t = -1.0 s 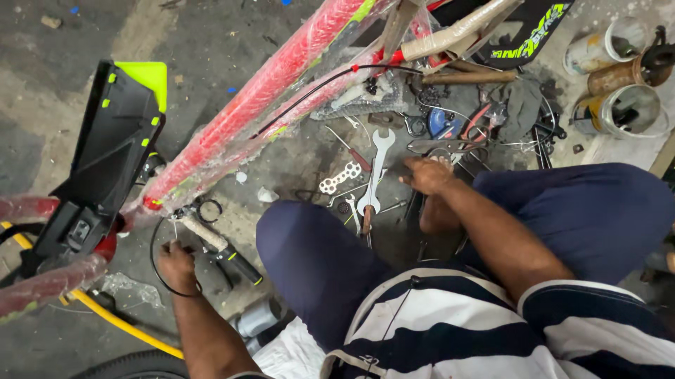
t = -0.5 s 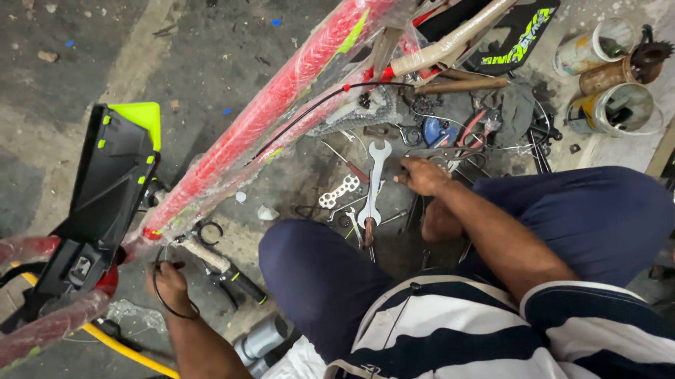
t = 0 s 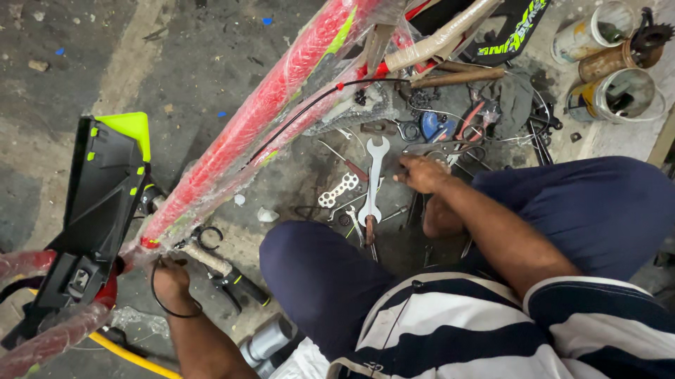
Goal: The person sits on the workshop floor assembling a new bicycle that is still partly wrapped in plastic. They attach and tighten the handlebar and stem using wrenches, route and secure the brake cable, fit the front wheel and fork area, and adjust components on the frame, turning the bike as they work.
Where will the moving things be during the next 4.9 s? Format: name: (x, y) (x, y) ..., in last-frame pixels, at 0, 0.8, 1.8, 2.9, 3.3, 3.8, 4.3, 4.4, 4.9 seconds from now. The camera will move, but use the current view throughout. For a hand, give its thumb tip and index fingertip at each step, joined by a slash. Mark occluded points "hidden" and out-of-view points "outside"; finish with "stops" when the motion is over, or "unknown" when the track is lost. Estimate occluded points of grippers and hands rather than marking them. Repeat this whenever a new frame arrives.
black brake cable with inner wire: (290, 121) (334, 100) (395, 72) (404, 69) (404, 70) (405, 75) (410, 73) stops
left hand: (164, 246)/(172, 251) (173, 232)/(170, 228) (161, 235)/(158, 233) (152, 232)/(148, 232) (148, 224)/(146, 224) (156, 227)/(153, 228) (158, 225)/(155, 226) stops
right hand: (395, 179)/(401, 164) (398, 139)/(401, 132) (437, 71)/(434, 66) (449, 60)/(440, 59) (445, 67)/(444, 58) (442, 60)/(437, 57) (442, 62)/(438, 60) (443, 61)/(438, 59) (482, 54)/(475, 63)

